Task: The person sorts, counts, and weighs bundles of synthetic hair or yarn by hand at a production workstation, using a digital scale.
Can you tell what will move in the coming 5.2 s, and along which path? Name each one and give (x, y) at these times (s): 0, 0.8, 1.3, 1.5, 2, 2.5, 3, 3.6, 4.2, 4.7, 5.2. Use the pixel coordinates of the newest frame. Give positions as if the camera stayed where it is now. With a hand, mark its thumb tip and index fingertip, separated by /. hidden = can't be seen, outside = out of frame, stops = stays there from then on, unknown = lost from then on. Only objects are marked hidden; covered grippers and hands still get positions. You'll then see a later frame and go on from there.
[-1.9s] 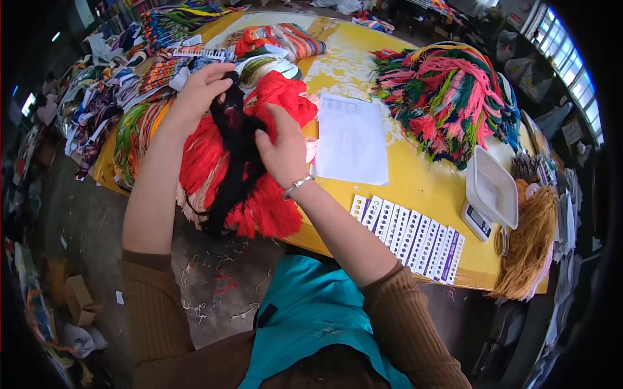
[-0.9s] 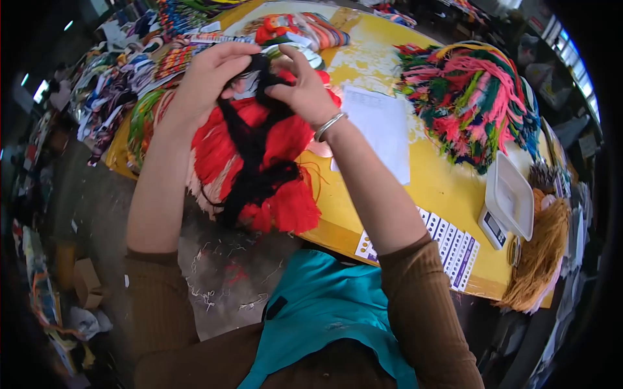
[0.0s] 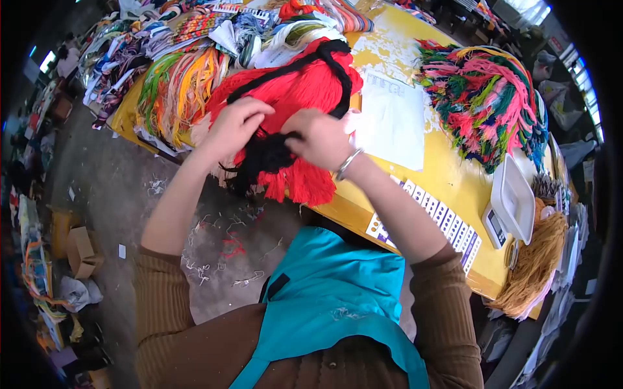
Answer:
large black thread skein: (287, 112) (287, 99) (254, 128) (270, 134) (283, 128) (287, 117) (280, 121) (281, 122) (282, 128) (283, 137) (283, 137)
thin black thread bundle: hidden hidden hidden hidden hidden hidden hidden hidden (284, 142) (275, 121) (253, 114)
left hand: (263, 117)/(270, 111) (257, 135)/(255, 106) (191, 164)/(198, 147) (225, 170)/(235, 156) (240, 174)/(243, 166) (280, 182)/(288, 171) (296, 186)/(291, 168) (273, 160)/(278, 152) (200, 136)/(203, 126) (206, 207)/(216, 193) (213, 251)/(208, 226)
right hand: (291, 142)/(289, 132) (350, 100)/(335, 101) (284, 182)/(276, 182) (280, 194)/(272, 184) (308, 180)/(302, 181) (307, 187)/(304, 183) (306, 181)/(308, 178) (320, 175)/(318, 175) (347, 152)/(334, 158) (387, 63)/(367, 69) (316, 7)/(299, 12)

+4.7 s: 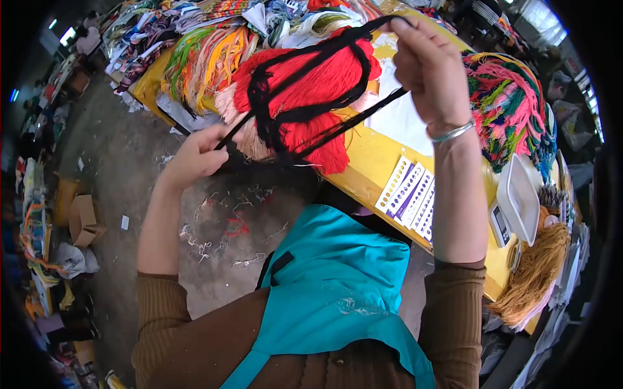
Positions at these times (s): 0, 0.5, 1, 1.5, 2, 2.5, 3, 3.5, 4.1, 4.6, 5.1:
thin black thread bundle: (307, 68) (284, 69) (304, 69) (139, 149) (298, 157) (381, 203) (389, 195) (389, 192) (391, 192) (393, 206) (391, 201)
left hand: (227, 151)/(238, 141) (221, 212)/(219, 188) (252, 153)/(251, 167) (67, 148)/(86, 108) (284, 136)/(307, 121) (392, 178)/(410, 187) (396, 207)/(402, 194) (394, 204)/(399, 187) (393, 204)/(399, 187) (384, 200)/(398, 199) (387, 185)/(405, 194)
right hand: (400, 26)/(384, 30) outside (360, 25)/(352, 30) (259, 189)/(256, 174) (306, 188)/(295, 187) (389, 208)/(386, 202) (400, 214)/(398, 214) (404, 211)/(404, 212) (404, 211)/(402, 211) (412, 212)/(407, 215) (397, 206)/(395, 207)

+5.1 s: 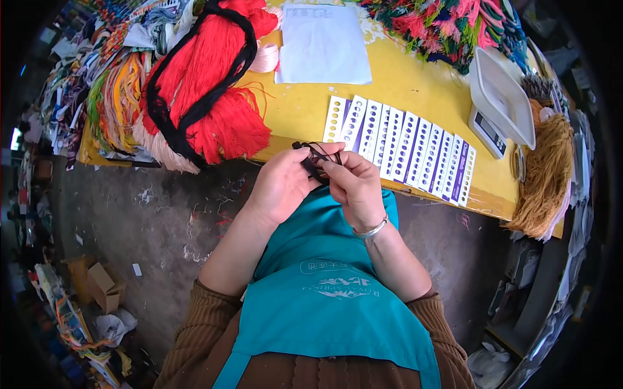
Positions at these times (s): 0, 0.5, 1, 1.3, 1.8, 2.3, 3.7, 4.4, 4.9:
thin black thread bundle: (317, 161) (322, 155) (323, 155) (335, 153) (327, 160) (326, 161) (338, 152) (330, 160) (333, 158)
left hand: (301, 146)/(334, 146) (317, 162)/(326, 145) (317, 162)/(326, 144) (311, 157)/(325, 149) (302, 149)/(335, 145) (301, 151)/(333, 146) (308, 156)/(317, 151) (303, 159)/(332, 145) (304, 159)/(326, 148)
right hand: (328, 164)/(326, 166) (330, 165)/(329, 172) (331, 165)/(333, 171) (350, 155)/(344, 158) (317, 164)/(316, 159) (317, 165)/(317, 164) (335, 157)/(335, 159) (321, 163)/(321, 165) (324, 166)/(324, 167)

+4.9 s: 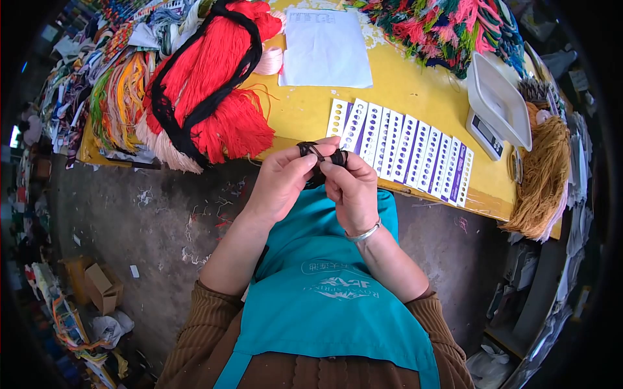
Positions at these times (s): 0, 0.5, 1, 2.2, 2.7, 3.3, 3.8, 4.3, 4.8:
thin black thread bundle: (337, 157) (339, 157) (338, 156) (342, 219) (461, 276) (520, 200) (510, 185) (522, 191) (539, 258)
thin black thread bundle: hidden hidden hidden (190, 178) (147, 189) (166, 194) (205, 203) (239, 175) (333, 220)
left hand: (310, 157)/(331, 147) (310, 159)/(330, 150) (310, 159)/(328, 150) (156, 157)/(154, 169) (121, 175)/(125, 173) (150, 154)/(149, 161) (174, 186)/(174, 194) (231, 176)/(239, 176) (302, 174)/(320, 174)
right hand: (328, 165)/(328, 166) (334, 165)/(335, 169) (331, 166)/(330, 165) (405, 228)/(395, 250) (538, 271)/(534, 267) (527, 186)/(523, 185) (500, 151)/(500, 148) (528, 177)/(519, 182) (555, 257)/(549, 254)

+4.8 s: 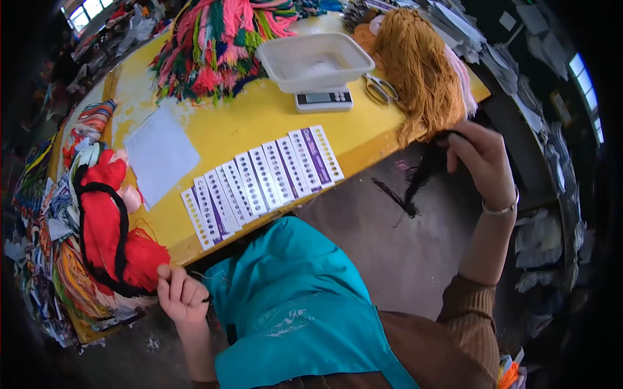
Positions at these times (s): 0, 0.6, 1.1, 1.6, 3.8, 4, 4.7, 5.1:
thin black thread bundle: (430, 160) (301, 225) (245, 213) (250, 213) hidden (312, 16) (305, 63) (305, 63)
thin black thread bundle: (200, 292) (211, 251) (157, 293) (132, 321) hidden (199, 302) (190, 297) (190, 292)
left hand: (159, 279)/(164, 274) (250, 256)/(261, 243) (179, 285)/(182, 278) (142, 327)/(145, 324) unknown
right hand: (451, 139)/(443, 143) (301, 233)/(292, 222) (271, 197)/(280, 204) (394, 99)/(380, 94) unknown

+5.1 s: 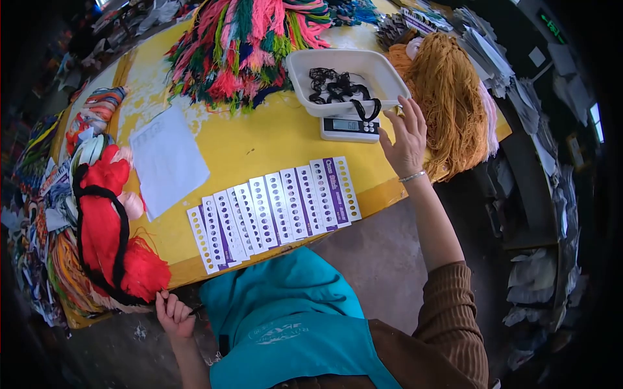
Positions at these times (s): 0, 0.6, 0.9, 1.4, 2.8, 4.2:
thin black thread bundle: (341, 89) (337, 90) (281, 126) (235, 191) (240, 187) (239, 186)
thin black thread bundle: (190, 311) (170, 303) (139, 276) (153, 240) (166, 216) (168, 220)
left hand: (156, 294)/(164, 296) (139, 297)/(145, 294) (141, 270)/(144, 252) (178, 226)/(176, 221) (188, 219)/(193, 212) (190, 220)/(191, 215)
right hand: (386, 130)/(390, 114) (364, 122)/(366, 119) (251, 184)/(255, 185) (183, 233)/(186, 231) (191, 215)/(194, 210) (180, 217)/(189, 199)

